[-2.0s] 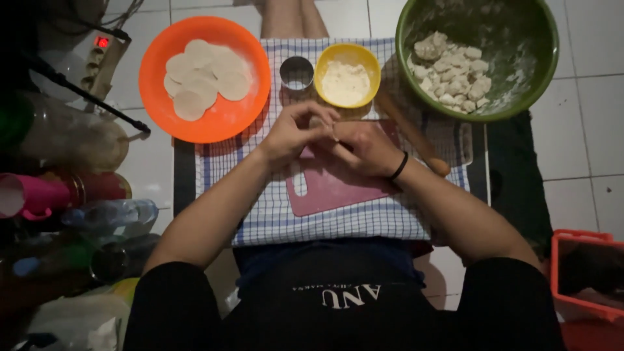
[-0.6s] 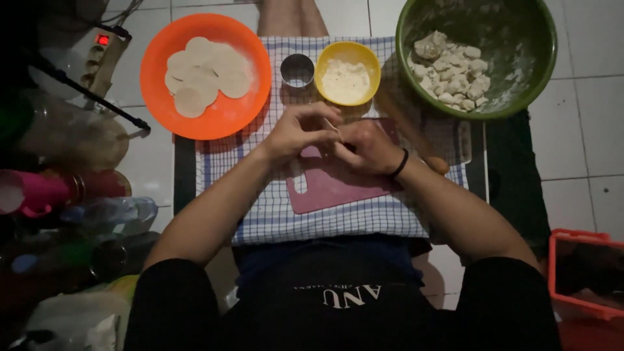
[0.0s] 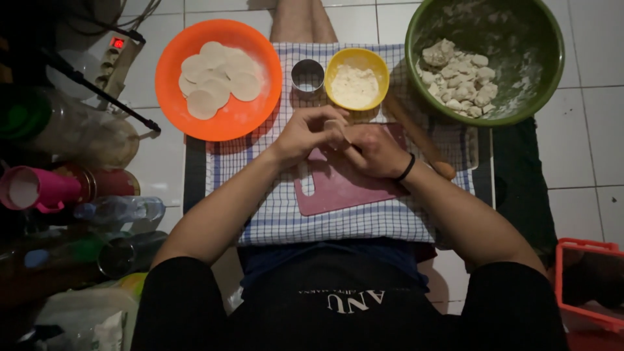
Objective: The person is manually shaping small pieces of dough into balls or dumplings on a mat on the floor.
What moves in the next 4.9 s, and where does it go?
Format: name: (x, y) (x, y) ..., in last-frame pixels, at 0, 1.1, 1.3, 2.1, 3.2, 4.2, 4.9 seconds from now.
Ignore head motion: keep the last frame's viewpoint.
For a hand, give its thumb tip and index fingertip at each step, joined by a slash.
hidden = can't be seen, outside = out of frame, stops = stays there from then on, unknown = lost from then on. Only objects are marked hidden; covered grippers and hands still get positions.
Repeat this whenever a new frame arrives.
left hand: (344, 138)/(346, 128) (341, 119)/(345, 120) (341, 120)/(342, 123) (345, 126)/(345, 130) (343, 122)/(344, 122) stops
right hand: (337, 144)/(345, 153) (342, 135)/(351, 151) (345, 133)/(356, 150) (335, 143)/(348, 155) (345, 130)/(354, 151) (338, 138)/(357, 159) (339, 134)/(355, 154)

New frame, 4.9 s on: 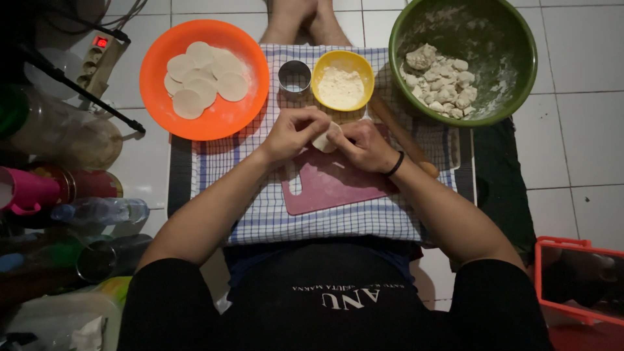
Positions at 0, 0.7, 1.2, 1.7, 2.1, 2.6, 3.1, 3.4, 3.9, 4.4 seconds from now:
round flat dough wrapper: (327, 137) (327, 141) (330, 132) (328, 139) (332, 134) (326, 141) (329, 138) (336, 120) (331, 140) (328, 142)
right hand: (328, 133)/(344, 154) (327, 134)/(344, 155) (337, 122)/(346, 147) (332, 132)/(341, 156) (335, 133)/(344, 152) (332, 136)/(343, 157) (333, 135)/(346, 156) (344, 116)/(347, 144) (338, 130)/(351, 153) (330, 135)/(343, 154)

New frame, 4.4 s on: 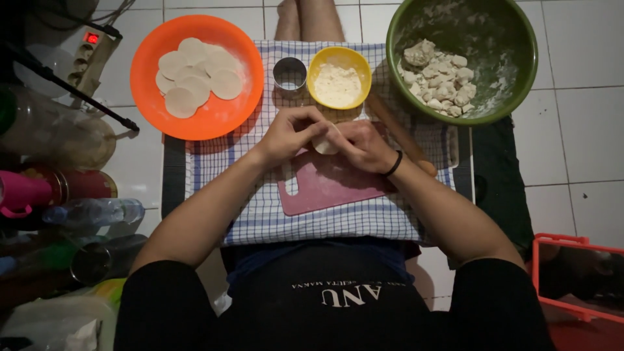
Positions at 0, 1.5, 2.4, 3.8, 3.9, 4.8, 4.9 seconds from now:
round flat dough wrapper: (326, 140) (328, 128) (337, 126) (321, 130) stops
left hand: (328, 124)/(330, 128) (326, 118)/(330, 121) (332, 127)/(333, 118) (323, 117)/(327, 116) (326, 117)/(331, 117) (324, 118)/(331, 119) (325, 119)/(330, 123)
right hand: (327, 133)/(340, 152) (320, 144)/(335, 153) (323, 142)/(329, 145) (320, 140)/(329, 152) (319, 139)/(332, 154) stops

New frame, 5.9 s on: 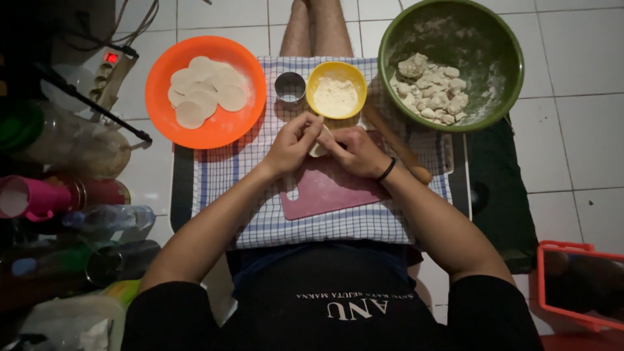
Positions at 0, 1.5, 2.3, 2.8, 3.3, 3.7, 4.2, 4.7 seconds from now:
round flat dough wrapper: (321, 141) (323, 142) (320, 130) (323, 128) (327, 134) (325, 135) (324, 129) (326, 128)
left hand: (321, 124)/(326, 132) (327, 123)/(328, 128) (313, 113)/(323, 122) (324, 123)/(325, 114) (327, 131)/(328, 122) (322, 123)/(321, 123) (323, 127)/(317, 129) (324, 123)/(326, 119)

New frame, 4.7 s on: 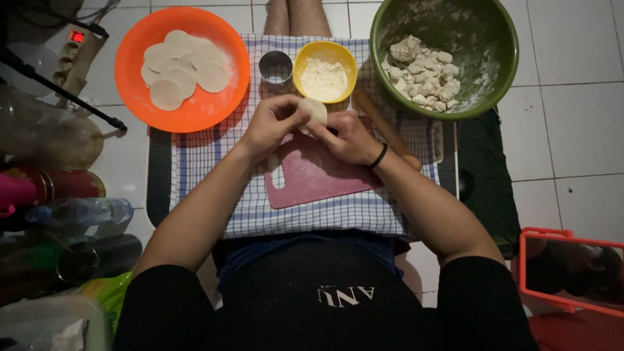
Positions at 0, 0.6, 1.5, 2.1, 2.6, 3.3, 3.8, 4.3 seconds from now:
round flat dough wrapper: (313, 115) (311, 123) (311, 130) (311, 129) (311, 132) (309, 133) (311, 123) (311, 121)
right hand: (309, 127)/(319, 142) (310, 122)/(327, 143) (316, 118)/(333, 139) (312, 119)/(322, 135) (314, 124)/(328, 144) (308, 133)/(321, 150) (309, 139)/(321, 150) (313, 125)/(325, 143)

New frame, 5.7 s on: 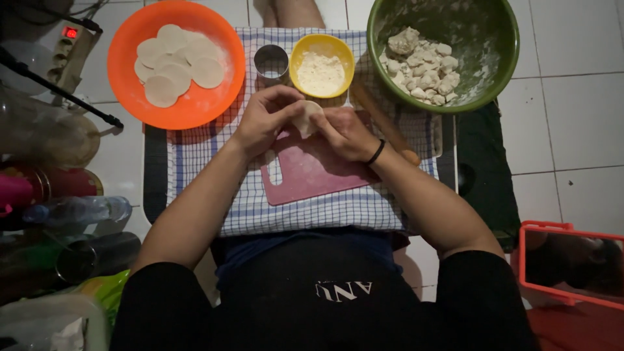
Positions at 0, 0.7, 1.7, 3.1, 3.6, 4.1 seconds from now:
left hand: (302, 104)/(303, 97) (308, 108)/(310, 109) (304, 110)/(304, 94) (308, 113)/(311, 94) (309, 111)/(309, 106) (309, 117)/(311, 102)
right hand: (315, 114)/(321, 135) (305, 131)/(322, 145) (308, 129)/(324, 144) (307, 119)/(325, 139) (309, 120)/(320, 141) (314, 110)/(329, 136)

